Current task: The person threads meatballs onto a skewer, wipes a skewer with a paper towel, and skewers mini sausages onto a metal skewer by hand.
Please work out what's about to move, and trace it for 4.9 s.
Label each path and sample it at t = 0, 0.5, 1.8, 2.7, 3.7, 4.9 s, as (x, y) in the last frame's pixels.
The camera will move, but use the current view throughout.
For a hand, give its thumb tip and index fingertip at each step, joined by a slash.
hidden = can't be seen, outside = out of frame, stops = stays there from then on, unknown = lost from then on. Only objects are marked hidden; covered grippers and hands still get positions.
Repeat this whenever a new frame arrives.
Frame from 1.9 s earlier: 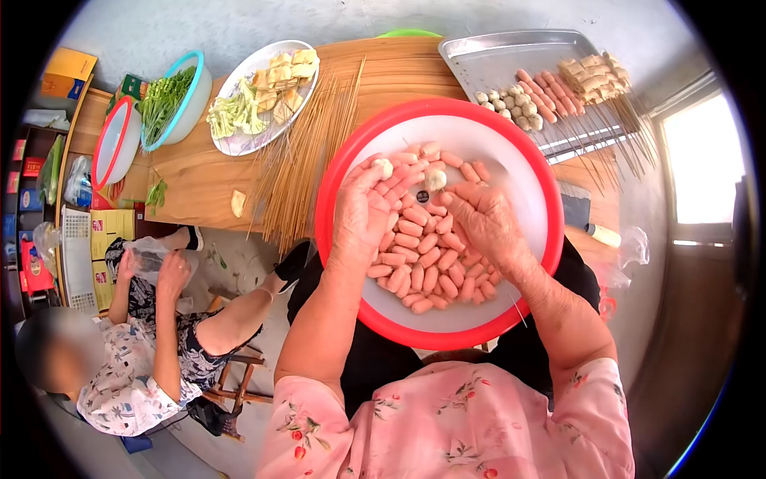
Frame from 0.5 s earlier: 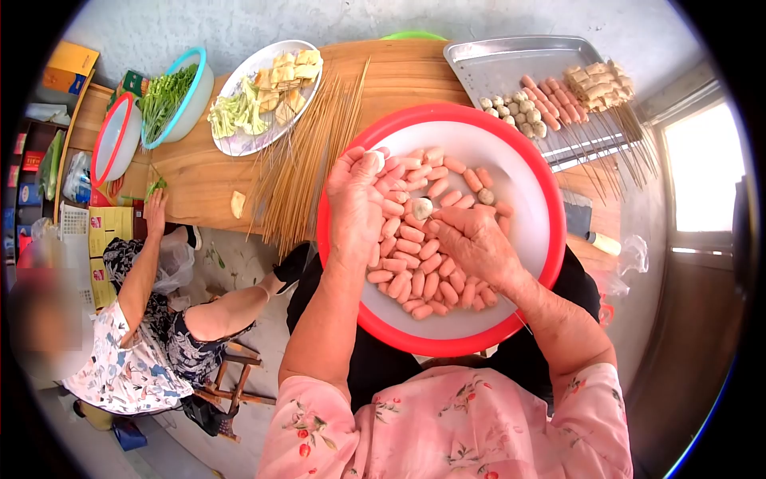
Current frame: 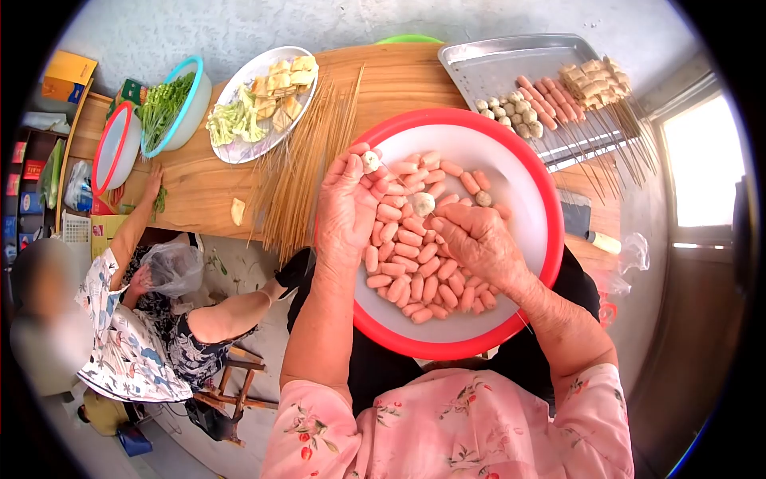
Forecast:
metal skewer with meatballs: (426, 208) (423, 213) (411, 201) (515, 137) (447, 183) (424, 217)
pale round meatball: (370, 160) (376, 168) (395, 182) (507, 112) (433, 160) (408, 198)
pale round meatball: (483, 199) (483, 199) (483, 199) hidden hidden (368, 162)
left hand: (351, 156)/(362, 148) (360, 155)/(371, 146) (382, 166)/(402, 172) (490, 205)/(489, 195) (378, 170)/(385, 166) (356, 156)/(365, 153)
right hand: (437, 226)/(439, 232) (435, 231)/(437, 232) (427, 226)/(426, 233) (521, 150)/(507, 157) (454, 200)/(444, 202) (437, 235)/(430, 235)

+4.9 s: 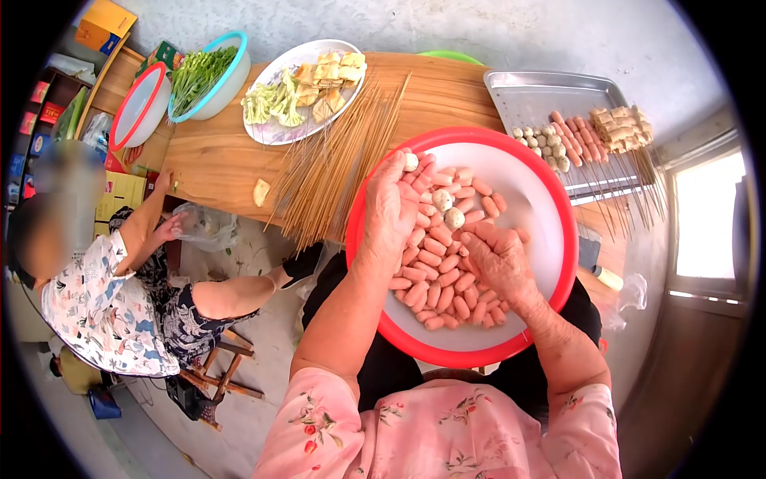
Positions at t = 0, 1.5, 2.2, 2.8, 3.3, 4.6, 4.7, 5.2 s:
metal skewer with meatballs: (455, 220) (453, 209) (436, 215) (440, 211) (531, 183) (515, 274) (511, 273) (506, 272)
pale round meatball: (443, 200) (442, 190) (427, 195) (429, 194) (526, 163) (511, 257) (508, 257) (502, 256)
pale round meatball: (409, 160) (433, 175) (418, 178) (419, 181) (519, 141) (509, 235) (506, 236) (501, 235)
left hand: (399, 152)/(407, 152) (430, 166)/(436, 165) (403, 154)/(426, 167) (403, 156)/(427, 168) (426, 207)/(418, 196) (437, 291)/(433, 281) (431, 290)/(426, 283) (433, 300)/(430, 288)
right hand: (465, 239)/(457, 239) (461, 227)/(455, 231) (444, 238)/(440, 234) (449, 230)/(449, 239) (531, 202)/(520, 209) (517, 284)/(505, 289) (512, 282)/(501, 287) (509, 280)/(497, 286)

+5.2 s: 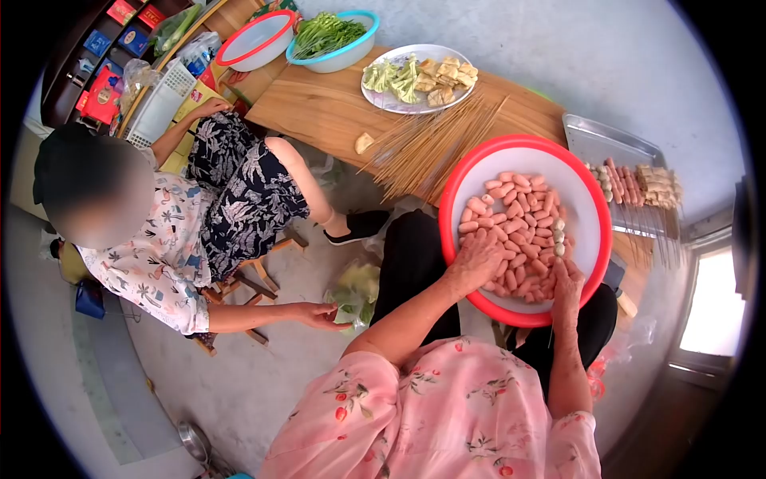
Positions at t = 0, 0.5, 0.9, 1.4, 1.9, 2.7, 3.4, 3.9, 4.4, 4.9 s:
metal skewer with meatballs: (559, 250) (557, 249) (558, 249) (556, 250) (554, 250) (557, 249) (559, 249) (567, 247) (593, 247) (592, 244)
pale round meatball: (559, 237) (556, 237) (557, 237) (555, 239) (554, 239) (556, 238) (558, 238) (569, 234) (597, 234) (596, 230)
pale round meatball: (559, 225) (555, 226) (556, 226) (555, 228) (553, 229) (555, 229) (558, 227) (571, 223) (601, 220) (600, 218)
left hand: (501, 260)/(500, 250) (500, 255)/(497, 245) (503, 256)/(500, 247) (505, 259)/(503, 251) (494, 275)/(503, 258) (495, 286)/(504, 267) (496, 278)/(500, 271) (496, 252)/(497, 248) (537, 259)/(545, 253) (497, 214)/(496, 195)
right hand: (560, 256)/(550, 261) (557, 257)/(547, 262) (557, 255)/(547, 260) (556, 256)/(546, 261) (555, 255)/(545, 259) (557, 255)/(547, 260) (556, 256)/(548, 263) (565, 254)/(555, 258) (590, 255)/(579, 252) (589, 251)/(579, 247)

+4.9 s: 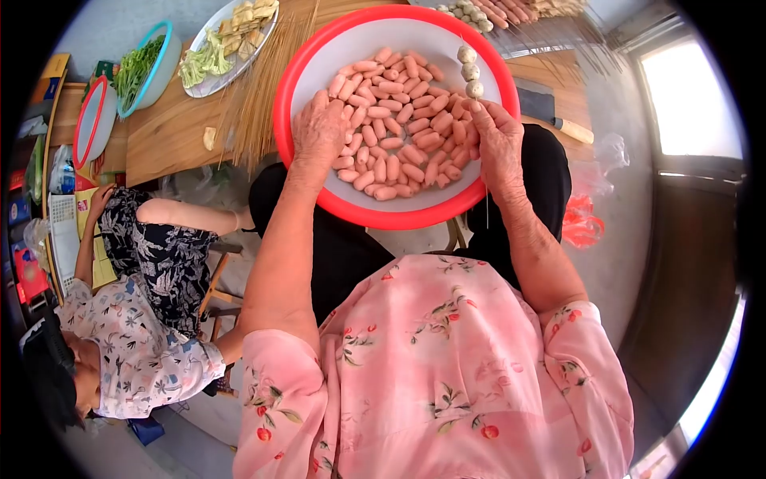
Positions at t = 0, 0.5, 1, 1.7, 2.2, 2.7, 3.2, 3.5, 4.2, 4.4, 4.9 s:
metal skewer with meatballs: (475, 91) (468, 87) (466, 84) (413, 115) (376, 148) (354, 154) (351, 153) (346, 151) (506, 8) (497, 12) (487, 3)
pale round meatball: (470, 72) (463, 70) (462, 68) (403, 97) (364, 131) (342, 133) (339, 132) (332, 131) outside (486, 3) outside
pale round meatball: (467, 55) (459, 56) (457, 52) (394, 83) (353, 114) (331, 115) (328, 115) (322, 116) outside outside outside
left hand: (353, 119)/(340, 101) (375, 145)/(374, 130) (334, 102)/(321, 93) (361, 105)/(371, 99) (320, 106)/(360, 106) (292, 110)/(337, 111) (288, 106)/(330, 109) (290, 106)/(332, 106) (296, 82)/(278, 77) (294, 89)/(284, 88) (298, 81)/(299, 80)
right hand: (474, 102)/(461, 103) (467, 100)/(457, 105) (464, 98)/(453, 100) (418, 135)/(415, 126) (387, 166)/(388, 160) (376, 184)/(367, 157) (377, 191)/(362, 155) (381, 194)/(368, 155) (542, 79)/(535, 74) (527, 53)/(525, 51) (508, 53)/(515, 61)

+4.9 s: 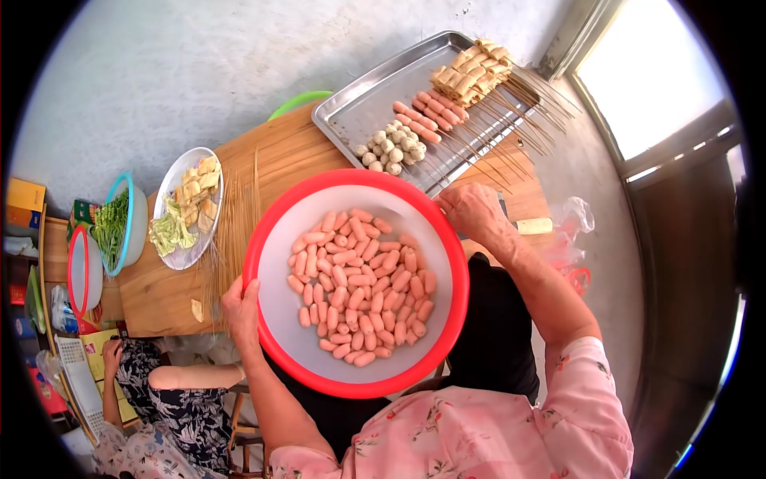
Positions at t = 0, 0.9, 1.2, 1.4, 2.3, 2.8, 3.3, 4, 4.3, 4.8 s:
left hand: (255, 280)/(256, 276) (255, 280)/(252, 274) (254, 279)/(252, 273) (253, 278)/(251, 272) (254, 278)/(251, 272) (256, 276)/(251, 274) (256, 276)/(251, 273) (256, 274)/(249, 270) (257, 276)/(232, 265) (347, 350)/(342, 341)
right hand: (439, 200)/(448, 202) (432, 175)/(430, 175) (430, 162)/(432, 159) (459, 153)/(458, 152) (465, 159)/(465, 159) (475, 173)/(477, 170) (473, 170)/(474, 167) (477, 158)/(480, 154) (425, 218)/(428, 209) (372, 349)/(374, 344)

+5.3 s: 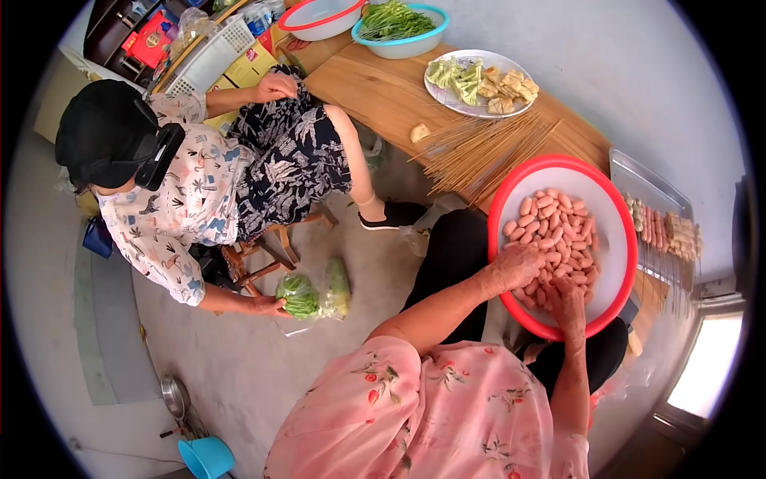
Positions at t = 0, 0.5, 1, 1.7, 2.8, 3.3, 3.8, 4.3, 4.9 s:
left hand: (541, 265)/(541, 265) (529, 296)/(535, 275) (529, 296)/(536, 270) (529, 287)/(532, 271) (537, 280)/(540, 273) stops
right hand: (548, 286)/(551, 287) (554, 283)/(555, 278) (556, 283)/(556, 278) (577, 272)/(574, 257) unknown

